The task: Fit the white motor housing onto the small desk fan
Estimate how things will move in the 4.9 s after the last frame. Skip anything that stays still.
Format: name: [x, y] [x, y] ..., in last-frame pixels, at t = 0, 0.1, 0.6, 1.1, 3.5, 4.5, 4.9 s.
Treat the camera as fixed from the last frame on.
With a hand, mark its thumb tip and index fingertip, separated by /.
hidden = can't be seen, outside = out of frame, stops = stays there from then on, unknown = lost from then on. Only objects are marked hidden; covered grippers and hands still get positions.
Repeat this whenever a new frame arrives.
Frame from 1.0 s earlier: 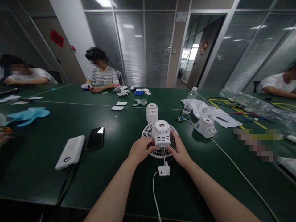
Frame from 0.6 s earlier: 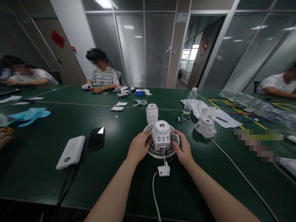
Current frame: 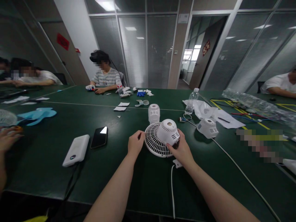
small white desk fan with round grille and cord: [161, 141] [161, 141] [172, 150] [231, 168] [191, 155] [157, 142] [157, 142]
white vented motor housing: [168, 132] [168, 132] [181, 140] [249, 163] [211, 124] stops
left hand: [143, 133]/[145, 135] [141, 132]/[143, 134] [137, 133]/[139, 133] [139, 134]/[140, 133] [141, 134]/[143, 133] [142, 133]/[143, 129] [143, 132]/[143, 129]
right hand: [168, 144]/[177, 128] [169, 144]/[178, 128] [184, 154]/[191, 136] [238, 176]/[266, 165] [201, 174]/[199, 149] [151, 116]/[154, 104] [152, 115]/[154, 105]

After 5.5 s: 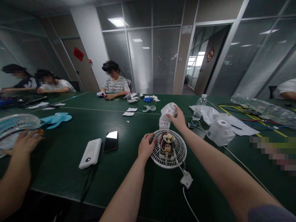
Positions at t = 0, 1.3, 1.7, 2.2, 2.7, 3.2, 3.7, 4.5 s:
small white desk fan with round grille and cord: [168, 148] [168, 153] [168, 153] [167, 153] [168, 152] [167, 155] [168, 154] [170, 157]
white vented motor housing: [169, 112] [174, 144] [173, 145] [172, 147] [173, 148] [169, 148] [171, 145] [173, 144]
left hand: [155, 138]/[155, 134] [152, 141]/[150, 136] [153, 142]/[150, 135] [153, 142]/[150, 135] [153, 142]/[149, 134] [156, 144]/[156, 137] [154, 141]/[154, 136] [170, 159]/[164, 131]
right hand: [168, 115]/[174, 106] [173, 150]/[179, 132] [172, 155]/[178, 136] [173, 157]/[177, 137] [173, 157]/[179, 136] [169, 159]/[174, 135] [168, 153]/[177, 133] [173, 158]/[182, 135]

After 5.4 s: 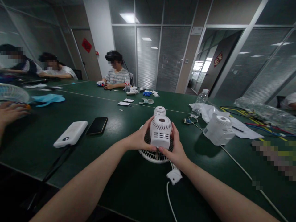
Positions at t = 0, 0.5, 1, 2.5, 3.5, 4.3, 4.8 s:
right hand: [159, 147]/[172, 123] [159, 148]/[173, 123] [160, 148]/[171, 123] [167, 147]/[170, 123] [166, 146]/[170, 123] [159, 150]/[170, 123] [160, 146]/[170, 123]

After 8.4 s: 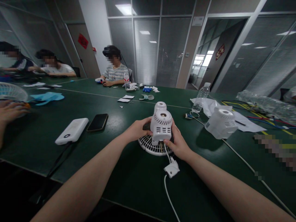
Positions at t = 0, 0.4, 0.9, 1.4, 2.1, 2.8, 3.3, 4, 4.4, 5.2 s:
left hand: [151, 133]/[155, 119] [154, 142]/[156, 114] [156, 141]/[156, 115] [154, 141]/[155, 115] [152, 139]/[156, 118] [150, 140]/[153, 119] [149, 132]/[149, 125] [154, 135]/[154, 116] [154, 135]/[153, 117] [153, 133]/[152, 118]

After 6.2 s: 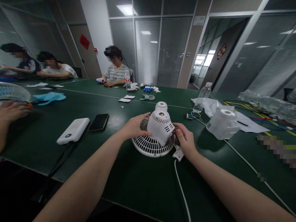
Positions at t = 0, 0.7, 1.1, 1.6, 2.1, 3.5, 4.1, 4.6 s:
white vented motor housing: [161, 126] [156, 125] [155, 125] [151, 125] [157, 123] [163, 126] [166, 125] hidden
left hand: [150, 134]/[151, 113] [144, 122]/[145, 116] [145, 121]/[146, 118] [141, 124]/[146, 120] [144, 121]/[146, 117] [150, 126]/[151, 120] [140, 119]/[141, 118] [138, 123]/[139, 122]
right hand: [176, 129]/[172, 125] [177, 127]/[173, 126] [168, 133]/[167, 125] [165, 137]/[167, 126] [173, 131]/[171, 124] [163, 143]/[173, 118] [166, 138]/[179, 116] unknown

